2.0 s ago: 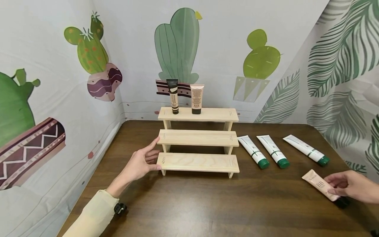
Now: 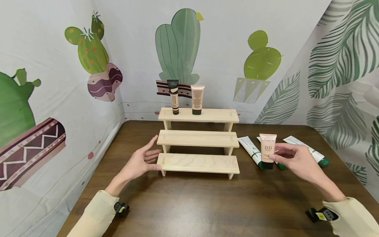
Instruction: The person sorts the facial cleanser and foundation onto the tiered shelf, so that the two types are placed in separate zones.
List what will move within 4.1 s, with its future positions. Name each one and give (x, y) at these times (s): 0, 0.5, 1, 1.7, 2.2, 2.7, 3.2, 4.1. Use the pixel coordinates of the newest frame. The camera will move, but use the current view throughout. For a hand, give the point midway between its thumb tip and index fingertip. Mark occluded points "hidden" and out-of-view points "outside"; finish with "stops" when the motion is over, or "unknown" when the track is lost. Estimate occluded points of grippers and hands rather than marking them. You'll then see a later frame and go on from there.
peach BB cream tube with black cap: (268, 151) (256, 138) (246, 122) (231, 104) (223, 101) stops
right hand: (272, 152) (259, 140) (249, 124) (233, 104) (225, 101) (224, 101) (223, 101) (238, 112)

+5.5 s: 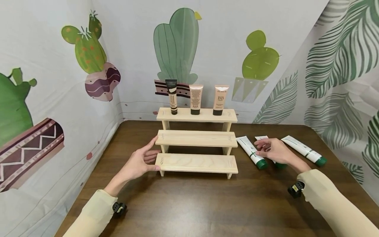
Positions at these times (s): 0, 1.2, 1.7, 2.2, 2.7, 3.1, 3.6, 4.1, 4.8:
right hand: (256, 149) (258, 156) (255, 155) (254, 157) (254, 159) (254, 159) (257, 157) (260, 155) (264, 153)

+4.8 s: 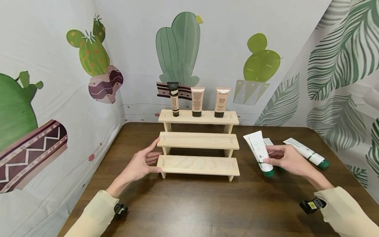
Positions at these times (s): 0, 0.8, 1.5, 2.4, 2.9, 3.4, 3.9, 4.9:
white cleanser tube with green cap: (259, 153) (253, 146) (234, 135) (198, 128) (183, 125) (177, 122) stops
right hand: (266, 155) (258, 147) (236, 137) (199, 130) (185, 126) (179, 124) (178, 124) (183, 127)

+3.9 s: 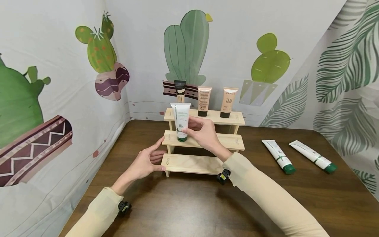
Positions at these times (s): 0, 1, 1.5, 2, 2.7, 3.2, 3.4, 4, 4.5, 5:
right hand: (184, 124) (189, 126) (211, 133) (242, 139) (279, 144) (286, 151) (286, 151) (282, 153) (281, 155) (280, 159)

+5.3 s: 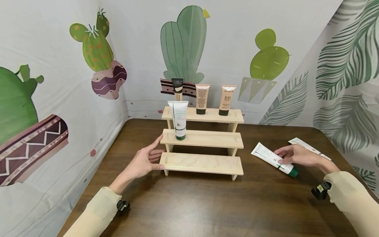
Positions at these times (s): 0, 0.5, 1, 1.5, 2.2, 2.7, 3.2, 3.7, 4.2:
white cleanser tube with green cap: (275, 159) (275, 160) (275, 161) (273, 160) (270, 156) (271, 151) (266, 142) (250, 136) (234, 132)
right hand: (278, 159) (278, 162) (277, 163) (275, 161) (272, 156) (274, 151) (268, 144) (252, 137) (236, 133)

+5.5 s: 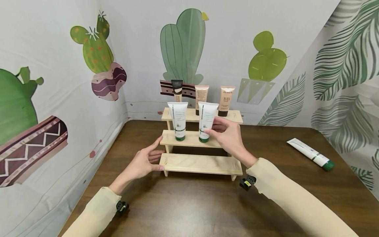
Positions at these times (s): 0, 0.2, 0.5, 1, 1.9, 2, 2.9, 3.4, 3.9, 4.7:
right hand: (208, 124) (207, 124) (206, 124) (206, 124) (207, 125) (207, 125) (219, 133) (235, 139) (253, 145) (274, 157)

